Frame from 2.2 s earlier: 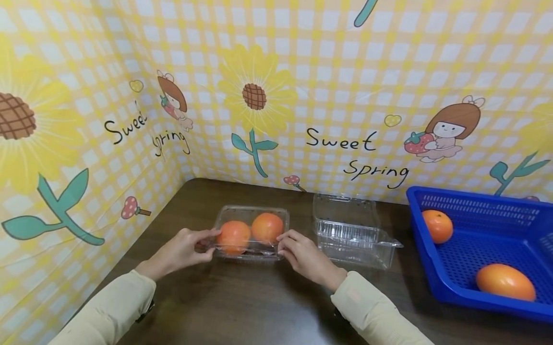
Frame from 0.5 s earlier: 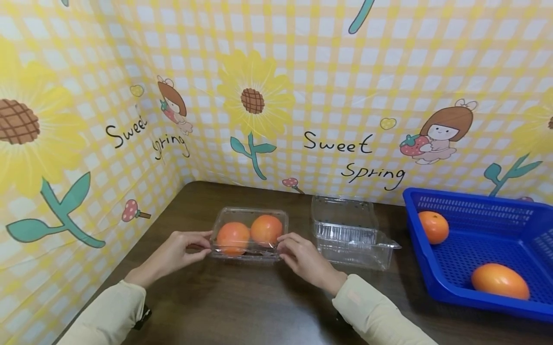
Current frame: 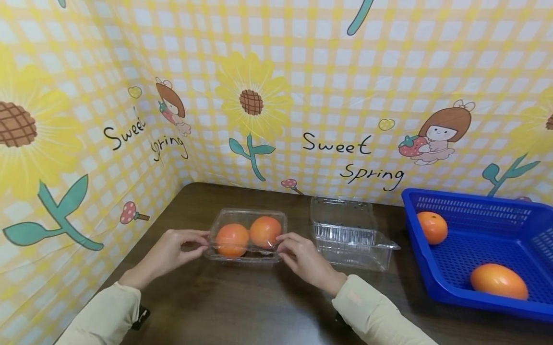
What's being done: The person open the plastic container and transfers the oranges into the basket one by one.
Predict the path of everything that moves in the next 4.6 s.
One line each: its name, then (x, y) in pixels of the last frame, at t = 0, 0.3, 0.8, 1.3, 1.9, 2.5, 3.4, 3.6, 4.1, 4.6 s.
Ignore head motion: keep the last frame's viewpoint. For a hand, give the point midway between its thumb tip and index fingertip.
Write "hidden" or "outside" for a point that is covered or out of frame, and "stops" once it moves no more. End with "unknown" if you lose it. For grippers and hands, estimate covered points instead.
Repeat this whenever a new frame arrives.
clear plastic clamshell container: (247, 236) (247, 236) (246, 234) (246, 235) (245, 229) (247, 224) stops
left hand: (200, 247) (198, 241) (197, 226) (199, 213) (203, 193) (208, 177) (212, 174) (212, 175) (214, 176) (214, 182)
right hand: (270, 253) (270, 248) (268, 235) (269, 220) (270, 199) (272, 183) (274, 178) (275, 179) (276, 184) (277, 187)

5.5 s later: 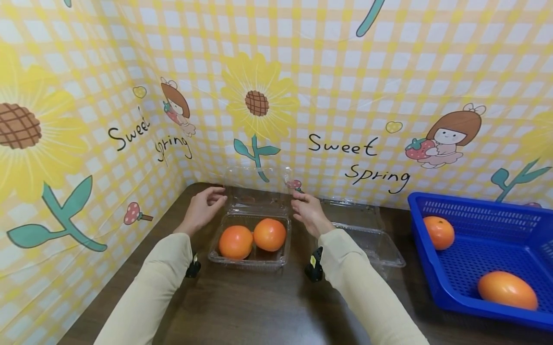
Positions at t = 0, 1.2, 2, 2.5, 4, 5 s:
left hand: (218, 193) (219, 206) (215, 221) (214, 225) (211, 232) (211, 233)
right hand: (283, 197) (280, 204) (269, 210) (264, 214) (256, 226) (255, 229)

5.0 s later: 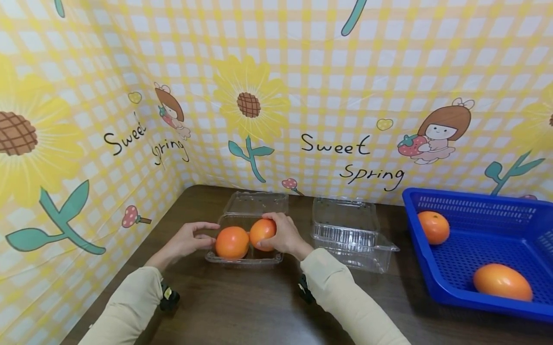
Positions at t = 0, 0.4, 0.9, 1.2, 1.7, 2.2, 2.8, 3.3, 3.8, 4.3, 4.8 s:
orange: (264, 235) (263, 235) (263, 235) (263, 235) (264, 234) (263, 234) (263, 231) (266, 230) (272, 237) (287, 238) (339, 228)
right hand: (251, 229) (251, 229) (251, 229) (251, 230) (251, 228) (250, 226) (250, 224) (253, 223) (258, 228) (274, 228) (326, 218)

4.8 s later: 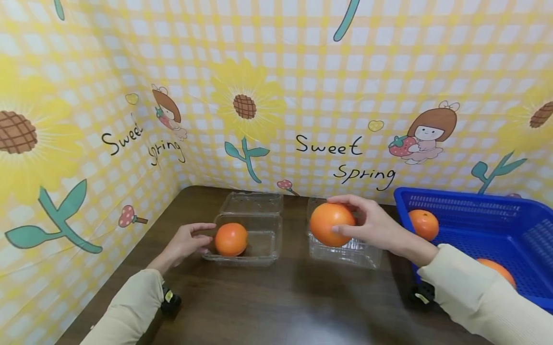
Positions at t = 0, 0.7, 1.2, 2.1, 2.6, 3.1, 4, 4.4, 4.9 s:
orange: (332, 224) (387, 223) (426, 205) (450, 196) (455, 203) (457, 212) (459, 221) (479, 243) (479, 243)
right hand: (320, 215) (370, 209) (410, 193) (438, 186) (441, 192) (444, 201) (446, 209) (446, 202) (441, 194)

